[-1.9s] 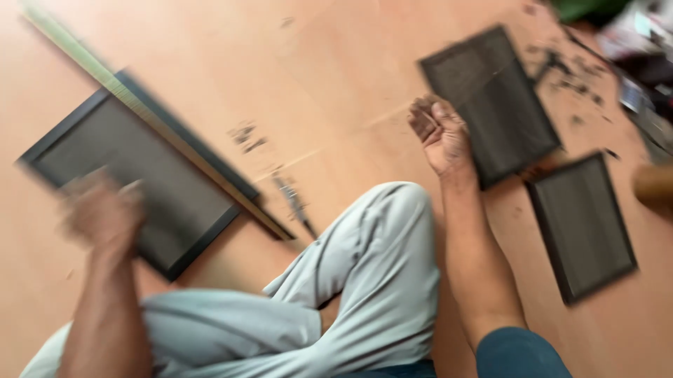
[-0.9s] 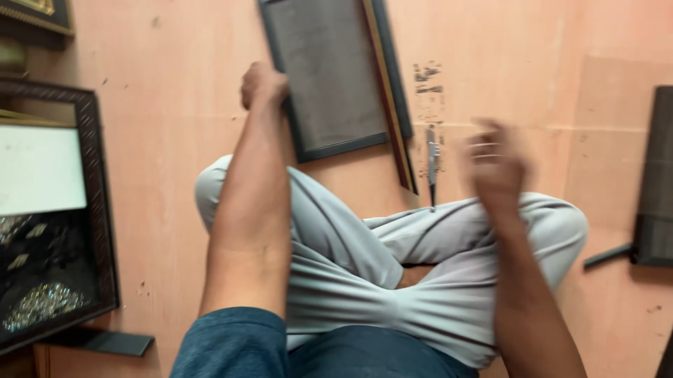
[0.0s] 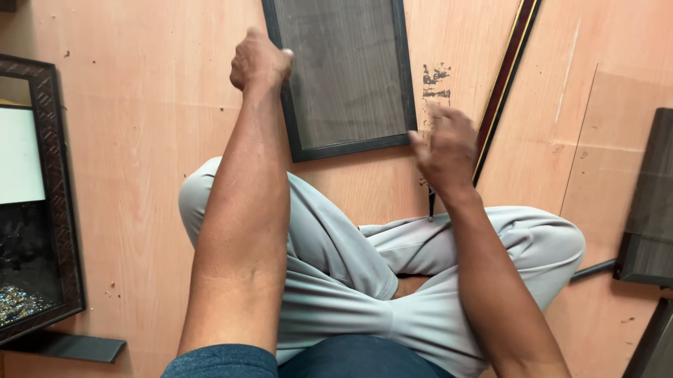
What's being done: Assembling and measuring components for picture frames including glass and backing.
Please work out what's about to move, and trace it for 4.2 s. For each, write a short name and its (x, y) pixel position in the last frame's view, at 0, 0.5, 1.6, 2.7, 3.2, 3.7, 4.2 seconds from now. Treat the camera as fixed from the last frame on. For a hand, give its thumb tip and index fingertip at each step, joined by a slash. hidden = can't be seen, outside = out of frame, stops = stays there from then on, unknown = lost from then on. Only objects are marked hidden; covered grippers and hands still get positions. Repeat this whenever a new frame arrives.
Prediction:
black picture frame: (339, 63) (342, 77) (337, 47) (341, 49) (343, 52) (334, 53) (336, 52)
grey backing board with matching glass pane: (339, 63) (342, 77) (337, 44) (345, 42) (235, 21) (284, 26) (335, 49)
left hand: (289, 54)/(269, 54) (280, 50)/(267, 63) (274, 22)/(280, 39) (296, 14)/(306, 39) outside/(187, 3) outside (276, 50)/(260, 58)
right hand: (416, 134)/(438, 101) (396, 99)/(399, 70) (403, 93)/(407, 64) (401, 90)/(406, 64) (400, 92)/(408, 65) (406, 84)/(414, 61) (389, 101)/(400, 62)

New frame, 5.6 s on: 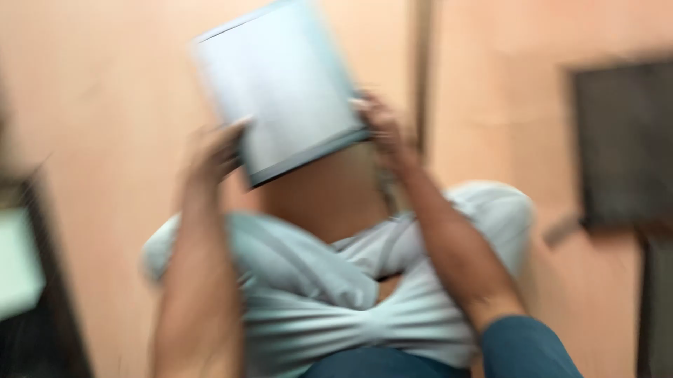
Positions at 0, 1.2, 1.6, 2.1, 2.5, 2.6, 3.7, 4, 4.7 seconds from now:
black picture frame: (282, 92) (549, 206) outside outside stops
grey backing board with matching glass pane: (282, 92) (542, 203) outside outside outside stops
large clear glass sheet: (558, 105) (558, 105) (558, 105) (558, 105) (558, 105) (558, 105) (604, 87) (550, 97) (275, 26)
black picture frame: (626, 145) (626, 145) (626, 145) (626, 145) (626, 145) (626, 145) (626, 145) (626, 145) outside
grey wood-grain backing board: (629, 145) (629, 145) (629, 145) (629, 145) (629, 145) (629, 145) (629, 145) (629, 145) (661, 138)
left hand: (244, 121)/(235, 132) (463, 154)/(457, 142) (585, 188)/(580, 156) (260, 119)/(245, 99) (274, 140)/(255, 120) (282, 140)/(266, 120) (499, 125)/(486, 121) (559, 135)/(543, 108) (225, 89)/(232, 46)
right hand: (356, 111)/(359, 97) (596, 323)/(594, 293) outside outside outside outside (623, 155)/(617, 145) (602, 195)/(589, 175) (661, 191)/(666, 193)

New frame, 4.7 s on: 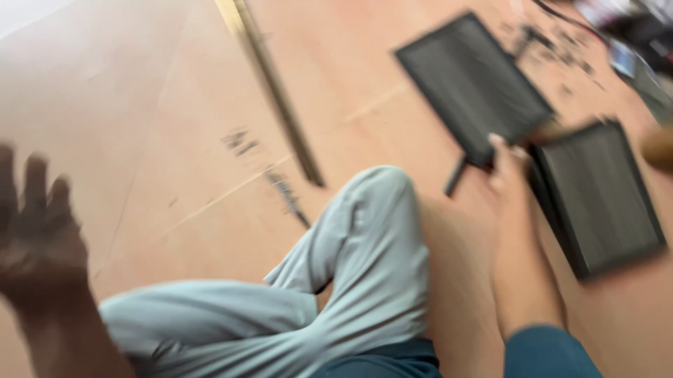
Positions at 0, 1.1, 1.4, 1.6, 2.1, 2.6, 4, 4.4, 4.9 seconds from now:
large clear glass sheet: (74, 136) outside outside outside outside outside (146, 161) (174, 138) (162, 154)
black picture frame: (475, 89) (169, 188) (176, 187) (173, 188) (155, 186) (155, 189) (155, 189) (185, 171) (187, 169)
grey wood-grain backing board: (475, 89) (192, 176) (198, 170) (195, 169) (184, 168) (321, 65) (368, 69) stops
left hand: outside outside outside outside outside outside (94, 211)/(90, 169) (155, 206)/(137, 223) (168, 213)/(157, 221)
right hand: (490, 129)/(501, 128) (239, 214)/(231, 218) (245, 212)/(238, 205) (233, 214)/(243, 201) (243, 197)/(235, 191) (350, 106)/(348, 97) (281, 102)/(263, 92) (301, 107)/(292, 97) (293, 112)/(284, 103)

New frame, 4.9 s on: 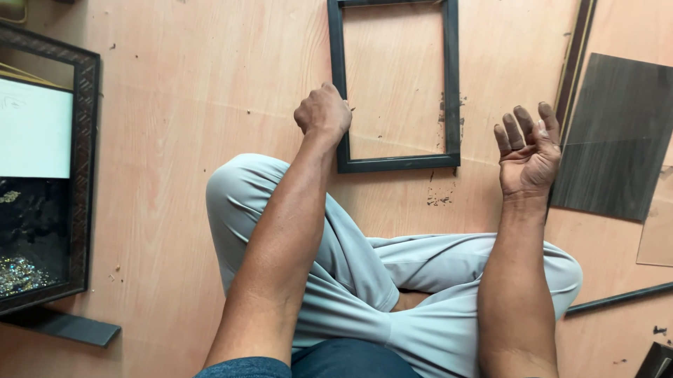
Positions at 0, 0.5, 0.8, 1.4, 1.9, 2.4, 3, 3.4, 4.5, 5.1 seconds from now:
large clear glass sheet: (426, 63) (423, 78) (425, 86) (402, 92) (390, 87) (391, 85) (560, 87) (645, 126) (424, 69) (423, 84)
black picture frame: (394, 82) (397, 81) (398, 84) (398, 87) (395, 87) (394, 85) (412, 105) (412, 105) (391, 80) (394, 85)
left hand: (345, 104)/(328, 101) (340, 93)/(327, 91) (353, 94)/(329, 94) (354, 101)/(332, 92) (353, 104)/(332, 99) (351, 105)/(329, 100) (476, 47)/outside (571, 126)/(545, 125) (335, 97)/(321, 93) (353, 108)/(327, 95)
right hand: (541, 122)/(542, 106) (521, 123)/(524, 108) (525, 124)/(529, 108) (512, 129)/(515, 118) (533, 142)/(535, 138) (534, 136)/(533, 135) outside outside (513, 126)/(523, 106) (490, 124)/(502, 106)

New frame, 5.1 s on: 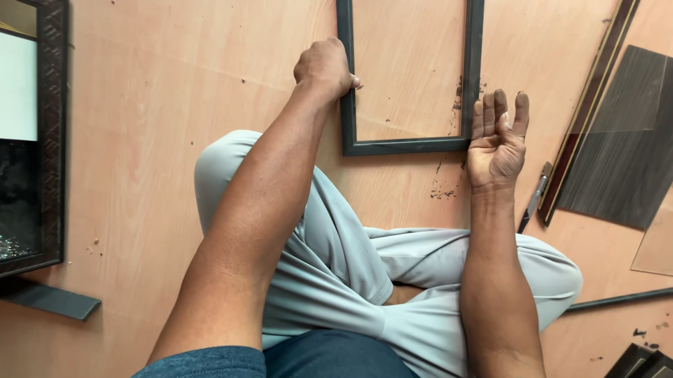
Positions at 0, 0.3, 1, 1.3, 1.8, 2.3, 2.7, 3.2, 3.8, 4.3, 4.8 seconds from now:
large clear glass sheet: (442, 63) (414, 63) (417, 40) (450, 66) (428, 49) (422, 41) (418, 47) (410, 49) (411, 51) (414, 46) (414, 46)
black picture frame: (410, 61) (406, 63) (388, 47) (392, 40) (396, 49) (399, 48) (396, 58) (398, 57) (401, 58) (398, 46) (398, 46)
thin black strip: (623, 299) (623, 299) (623, 299) (623, 299) (623, 299) (623, 299) (623, 299) outside (472, 57) (573, 94) (611, 127)
left hand: (362, 83)/(334, 66) (357, 88)/(331, 66) (343, 85)/(325, 78) (335, 81)/(323, 81) (345, 85)/(325, 84) (347, 88)/(332, 88) (347, 92)/(332, 94) (347, 90)/(329, 86) (362, 60)/(328, 41) (360, 104)/(352, 27) (353, 104)/(345, 23)
right hand: (508, 114)/(523, 95) (521, 122)/(528, 113) (514, 134)/(513, 129) (630, 210)/(640, 198) outside (594, 338)/(616, 349) (612, 319)/(614, 326) (655, 300)/(665, 303) (468, 143)/(482, 131) (546, 143)/(562, 136) (591, 176)/(612, 166)

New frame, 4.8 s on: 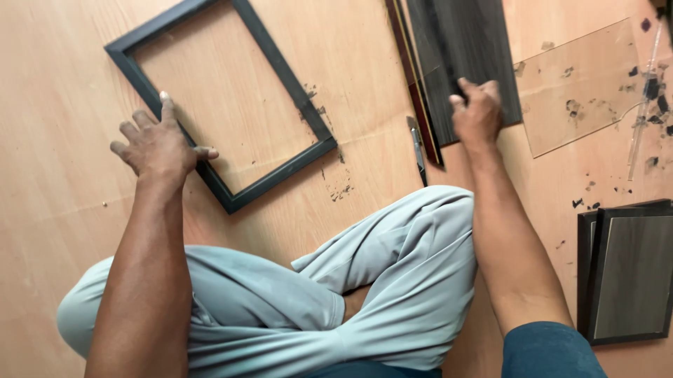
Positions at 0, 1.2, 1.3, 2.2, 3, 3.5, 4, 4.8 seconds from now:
dark red and gold moulding strip: (408, 63) (423, 120) (448, 154) (618, 167) (267, 59) (274, 76) (273, 77) (283, 87)
thin black strip: (447, 47) (426, 59) stops
metal glass cutter with black handle: (417, 150) (417, 150) (417, 150) (417, 150) (417, 150) (417, 150) (417, 150) (402, 139)
left hand: (219, 156)/(164, 95) (224, 148)/(167, 87) (223, 147)/(166, 85) (229, 135)/(166, 76) (292, 91)/(249, 26) (292, 108)/(249, 30) (292, 112)/(247, 30) (295, 108)/(251, 25)
right hand: (455, 97)/(465, 79) (493, 215)/(507, 202) (515, 238)/(526, 222) (592, 307)/(602, 308) (310, 152)/(318, 110) (306, 153)/(315, 116) (308, 151)/(317, 121) (370, 139)/(380, 122)

